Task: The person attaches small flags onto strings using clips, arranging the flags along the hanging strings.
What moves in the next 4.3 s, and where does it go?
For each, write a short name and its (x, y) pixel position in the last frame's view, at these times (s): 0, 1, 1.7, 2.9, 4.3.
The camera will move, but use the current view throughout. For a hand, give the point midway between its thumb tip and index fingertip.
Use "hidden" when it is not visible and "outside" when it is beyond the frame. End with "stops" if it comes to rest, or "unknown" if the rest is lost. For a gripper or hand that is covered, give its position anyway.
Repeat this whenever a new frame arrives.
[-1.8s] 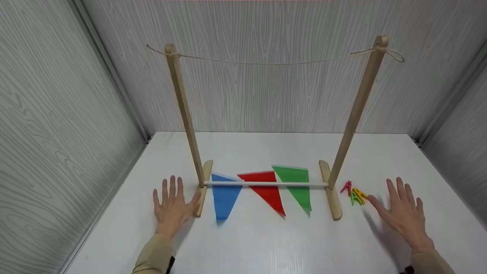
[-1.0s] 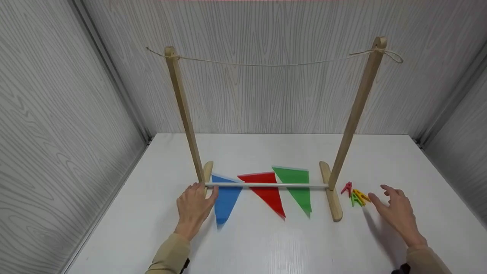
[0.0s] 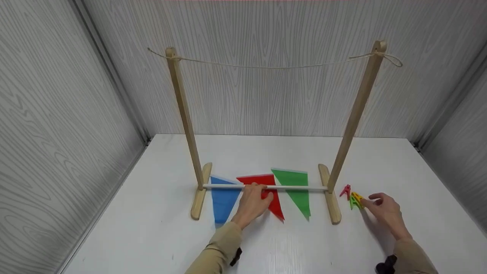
green triangular flag: (295, 186) (295, 186) (298, 189) (302, 203) (303, 206)
left hand: (268, 189) (290, 197) (291, 201) (290, 197) (292, 195)

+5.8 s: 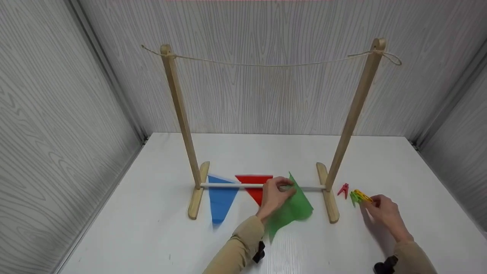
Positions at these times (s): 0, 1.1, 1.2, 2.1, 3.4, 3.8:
green triangular flag: (291, 207) (288, 198) (288, 196) (291, 176) (288, 162) (287, 158)
yellow clothespin: (363, 196) (361, 191) (361, 190) (355, 176) (357, 159) (363, 148)
left hand: (291, 182) (285, 173) (283, 172) (274, 151) (274, 145) (272, 142)
right hand: (364, 198) (361, 191) (360, 189) (356, 174) (362, 156) (370, 142)

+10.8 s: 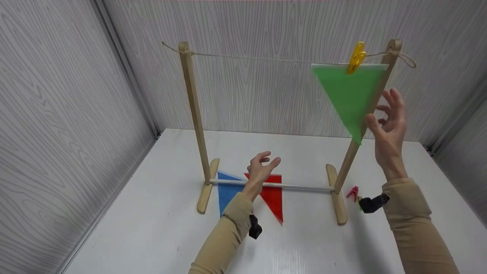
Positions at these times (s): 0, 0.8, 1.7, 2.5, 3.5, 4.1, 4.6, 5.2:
red triangular flag: (271, 192) (271, 192) (271, 192) (273, 191) (280, 200) (281, 201) (281, 202) (276, 205)
left hand: (272, 153) (261, 181) (264, 191) (263, 194) (266, 197) (272, 191) (270, 190) (267, 192)
right hand: (375, 98) (366, 184) (364, 204) stops

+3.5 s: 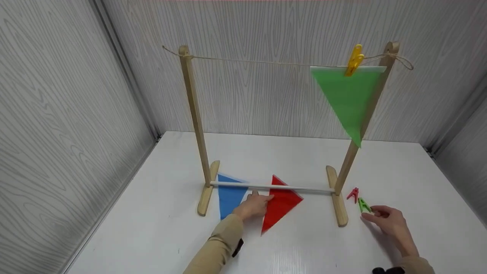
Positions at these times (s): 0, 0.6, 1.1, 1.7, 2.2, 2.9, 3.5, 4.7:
red triangular flag: (280, 202) (282, 203) (281, 204) (276, 207) (274, 207) (273, 191) (272, 189) (264, 188)
left hand: (267, 199) (273, 193) (271, 192) (267, 194) (266, 187) (263, 173) (258, 170) (256, 167)

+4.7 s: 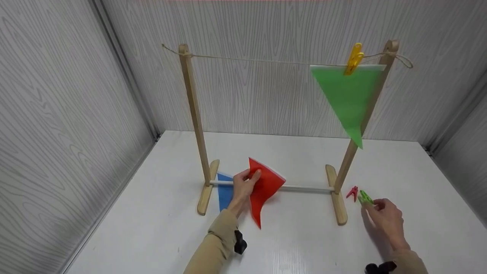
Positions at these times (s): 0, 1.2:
green clothespin: (365, 199) (367, 184)
right hand: (367, 199) (369, 182)

